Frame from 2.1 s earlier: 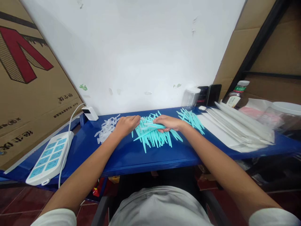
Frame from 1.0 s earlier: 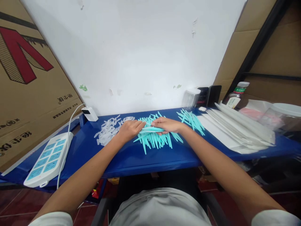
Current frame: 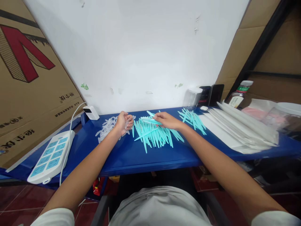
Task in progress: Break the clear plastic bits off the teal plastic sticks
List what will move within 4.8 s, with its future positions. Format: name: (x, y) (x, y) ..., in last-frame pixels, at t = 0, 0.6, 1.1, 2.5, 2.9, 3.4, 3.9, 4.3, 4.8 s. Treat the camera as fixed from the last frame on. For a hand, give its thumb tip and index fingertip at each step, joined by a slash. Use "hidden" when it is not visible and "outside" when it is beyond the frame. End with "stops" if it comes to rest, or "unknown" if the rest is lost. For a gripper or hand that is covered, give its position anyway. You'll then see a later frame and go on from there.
handful of clear plastic caps: (128, 124) (128, 126) (129, 126) (132, 125) (131, 125) (133, 128) (133, 128) (132, 126) (131, 124)
left hand: (129, 114)/(128, 119) (134, 121)/(133, 117) (136, 116)/(135, 120) (141, 118)/(141, 118) (139, 114)/(136, 119) (143, 117)/(140, 121) (147, 121)/(143, 123) (139, 114)/(139, 121) (135, 121)/(137, 116)
right hand: (152, 117)/(157, 121) (153, 119)/(154, 119) (153, 118)/(153, 117) (152, 119)/(153, 118) (152, 119)/(153, 118) (151, 119)/(152, 119) (148, 121)/(148, 120) (150, 119)/(153, 119) (150, 120)/(155, 121)

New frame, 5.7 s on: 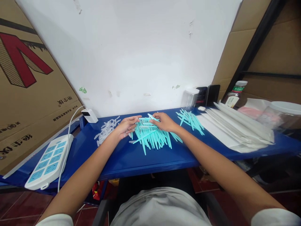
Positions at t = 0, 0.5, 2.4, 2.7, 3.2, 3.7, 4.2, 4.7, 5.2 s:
bunch of teal plastic sticks: (151, 121) (153, 119) hidden (170, 105) (175, 108) (175, 112) (179, 111) (180, 111) (181, 110)

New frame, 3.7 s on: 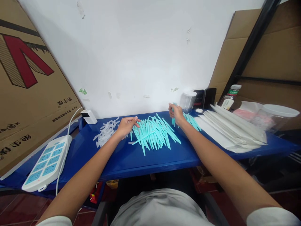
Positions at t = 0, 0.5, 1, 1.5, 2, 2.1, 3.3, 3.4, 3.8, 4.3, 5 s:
bunch of teal plastic sticks: (173, 114) (177, 113) (178, 112) (179, 111) (180, 111) (180, 112) (179, 112) (179, 112) (179, 111) (190, 108) (187, 119)
right hand: (170, 102)/(171, 109) (176, 99)/(178, 109) (177, 100)/(179, 108) (180, 96)/(177, 103) (180, 95)/(180, 105) (179, 96)/(180, 106) (179, 99)/(180, 108) (179, 100)/(180, 108) (180, 98)/(180, 108) (193, 91)/(188, 102) (182, 108)/(187, 109)

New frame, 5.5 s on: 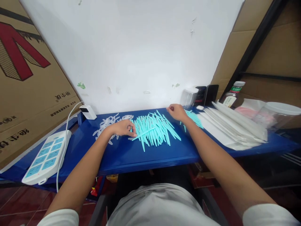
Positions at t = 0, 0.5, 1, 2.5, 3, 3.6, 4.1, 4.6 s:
bunch of teal plastic sticks: hidden hidden (166, 118) (164, 114) (160, 109) (155, 111) (154, 114) (152, 115)
clear plastic cap: (131, 139) (131, 138) (136, 129) (136, 119) hidden hidden hidden hidden
left hand: (137, 136)/(134, 136) (133, 142)/(131, 140) (139, 134)/(134, 135) (139, 119)/(137, 124) (134, 114)/(135, 116) (134, 113)/(136, 117) (136, 114)/(138, 119) (141, 117)/(142, 121)
right hand: (167, 108)/(169, 112) (163, 109)/(165, 113) (160, 113)/(170, 118) (167, 119)/(172, 119) (162, 110)/(167, 114) (157, 114)/(161, 117) (156, 116)/(161, 119) (154, 117)/(159, 120)

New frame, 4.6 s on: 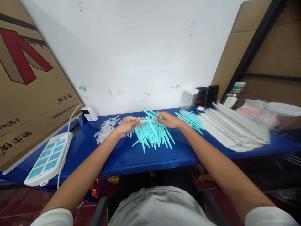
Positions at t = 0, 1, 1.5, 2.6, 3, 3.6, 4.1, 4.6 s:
bunch of teal plastic sticks: (152, 117) (154, 113) (150, 117) (148, 120) (146, 122) (145, 124) stops
teal plastic stick: hidden hidden hidden (145, 129) (157, 186) stops
left hand: (141, 119)/(143, 122) (128, 110)/(125, 119) (125, 107)/(125, 119) (126, 112)/(123, 116) (128, 114)/(125, 117) (131, 118)/(128, 118) (132, 119)/(130, 119) (132, 120)/(130, 120)
right hand: (153, 119)/(159, 121) (156, 115)/(160, 118) (152, 120)/(157, 123) (150, 123)/(156, 126) (146, 127)/(150, 131) (146, 128)/(149, 127) (147, 127)/(148, 127) (149, 128)/(150, 128)

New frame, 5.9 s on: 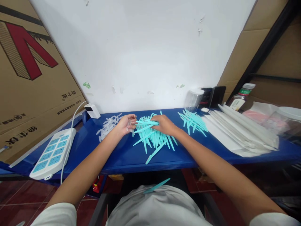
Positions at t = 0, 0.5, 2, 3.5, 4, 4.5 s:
bunch of teal plastic sticks: (148, 124) (152, 117) (153, 115) (154, 118) (155, 114) (154, 114)
clear plastic cap: hidden (133, 142) (132, 140) (137, 125) (137, 123) (139, 122)
left hand: (136, 116)/(134, 117) (137, 111)/(136, 117) (136, 142)/(134, 140) (137, 127)/(134, 132) (138, 124)/(136, 130) (141, 122)/(139, 127)
right hand: (151, 127)/(151, 127) (153, 121)/(153, 122) (156, 118)/(155, 117) (154, 117)/(159, 122) (155, 116)/(157, 119) (154, 115)/(157, 119)

